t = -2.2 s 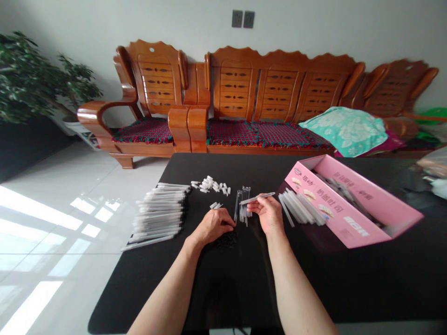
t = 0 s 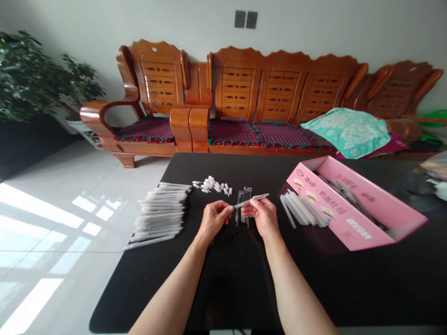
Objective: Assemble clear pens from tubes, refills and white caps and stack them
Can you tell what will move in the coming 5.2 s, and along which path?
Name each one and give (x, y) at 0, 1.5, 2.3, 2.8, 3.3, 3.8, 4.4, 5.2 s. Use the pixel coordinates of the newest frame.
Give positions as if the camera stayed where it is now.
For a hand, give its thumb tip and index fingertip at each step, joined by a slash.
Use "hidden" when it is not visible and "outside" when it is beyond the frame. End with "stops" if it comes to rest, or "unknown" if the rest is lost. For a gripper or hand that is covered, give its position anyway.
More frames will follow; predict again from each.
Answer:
translucent pen tube: (251, 201) (250, 201) (250, 201) (254, 202) (250, 200) (238, 207) (234, 208) (233, 211)
left hand: (236, 206)/(232, 213) (237, 208)/(232, 208) (238, 210)/(233, 214) (212, 200)/(214, 197) (214, 205)/(215, 206) (217, 198)/(218, 198) (222, 198)/(224, 199) (231, 204)/(230, 209)
right hand: (251, 200)/(252, 200) (250, 200)/(252, 200) (249, 200)/(250, 201) (255, 199)/(252, 199) (253, 199)/(247, 198) (241, 208)/(238, 208) (240, 211)/(234, 209) (241, 212)/(240, 219)

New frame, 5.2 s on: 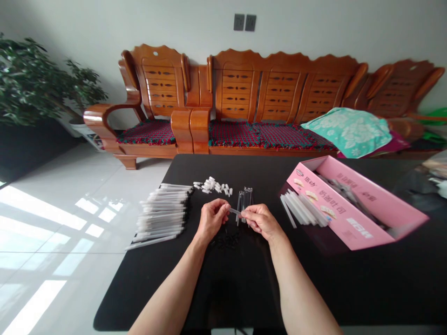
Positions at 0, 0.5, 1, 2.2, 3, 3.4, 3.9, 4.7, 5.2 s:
translucent pen tube: (234, 211) (199, 193) (167, 194) hidden hidden hidden hidden hidden hidden
translucent pen tube: (288, 212) (288, 212) (288, 212) (274, 205) (275, 201) (270, 199) (280, 195) (253, 201) (263, 200)
thin pen refill: hidden hidden hidden (238, 209) (236, 201) (241, 204) (253, 205) (249, 206) hidden
left hand: (231, 205)/(230, 209) (182, 190)/(183, 191) (140, 208)/(140, 209) (240, 217)/(238, 213) (230, 209)/(231, 213) (238, 209)/(236, 213) (241, 216)/(240, 217) (248, 214)/(244, 208) (218, 202)/(220, 202)
right hand: (241, 212)/(241, 219) (258, 196)/(253, 199) (255, 198)/(251, 200) (273, 207)/(278, 208) (276, 201)/(276, 204) (271, 195)/(271, 199) (281, 193)/(283, 194) (255, 201)/(256, 199) (265, 199)/(264, 196)

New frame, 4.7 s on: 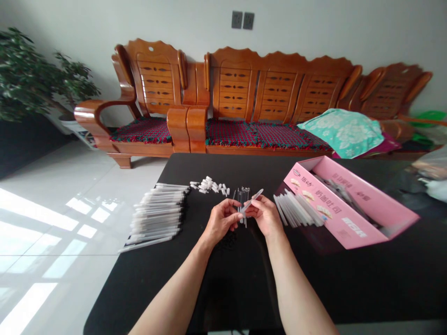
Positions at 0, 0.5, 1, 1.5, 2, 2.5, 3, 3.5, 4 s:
translucent pen tube: (251, 201) (260, 200) (256, 203) (243, 209) (250, 203) (256, 203) stops
left hand: (245, 214)/(241, 208) (215, 202)/(217, 202) (223, 203)/(223, 203) (222, 200)/(222, 200) (220, 208)/(222, 206) (238, 231)/(243, 234) (230, 214)/(232, 213) (235, 216)/(237, 212) (235, 211)/(236, 208)
right hand: (252, 201)/(253, 199) (262, 199)/(261, 196) (256, 199)/(250, 198) (245, 208)/(240, 209) (251, 201)/(246, 204) (256, 197)/(252, 201) (258, 196)/(257, 201) stops

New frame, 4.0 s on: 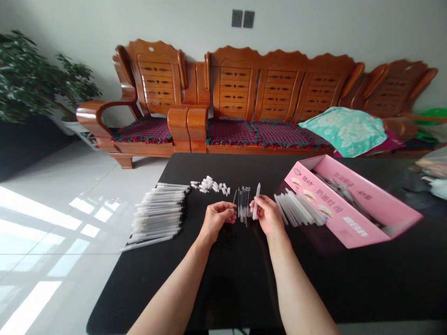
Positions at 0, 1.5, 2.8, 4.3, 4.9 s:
left hand: (236, 210)/(237, 208) (243, 212)/(238, 211) (242, 211)/(237, 212) (236, 205)/(237, 208) (237, 207)/(238, 217)

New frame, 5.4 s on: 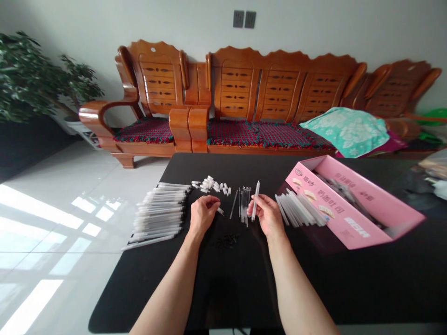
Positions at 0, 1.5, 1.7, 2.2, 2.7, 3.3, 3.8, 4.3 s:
translucent pen tube: (256, 201) (235, 209) (236, 209) (232, 209) (235, 211) (186, 206) (161, 210) hidden
left hand: (219, 202)/(219, 201) (224, 202)/(224, 201) (226, 201)/(225, 201) (227, 200)/(227, 205) (230, 202)/(230, 206) (170, 201)/(170, 203) (136, 222)/(135, 224) (161, 210)/(159, 205)
right hand: (256, 197)/(254, 198) (238, 211)/(233, 209) (238, 211)/(233, 209) (237, 211)/(232, 211) (239, 212)/(236, 215) (251, 198)/(247, 198) (258, 195)/(254, 196) (281, 207)/(283, 209)

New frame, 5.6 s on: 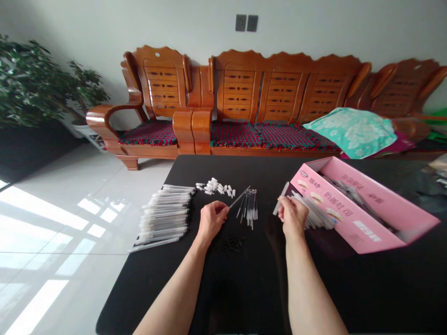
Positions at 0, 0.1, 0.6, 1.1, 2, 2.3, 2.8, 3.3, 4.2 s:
translucent pen tube: (277, 198) (277, 197) (281, 197) (268, 200) (264, 202) stops
thin pen refill: (238, 198) (240, 200) (251, 206) (262, 202) hidden hidden hidden hidden hidden
bunch of white pen caps: (216, 188) (216, 188) (216, 188) (216, 188) (216, 188) (218, 189) (222, 193) (222, 197) (222, 203)
left hand: (228, 208)/(228, 210) (231, 209)/(231, 210) (236, 213)/(237, 214) (240, 213)/(238, 212) (232, 207)/(230, 191) (225, 185)/(218, 174) (224, 195)/(222, 188) (237, 197)/(238, 186) (212, 202)/(212, 199)

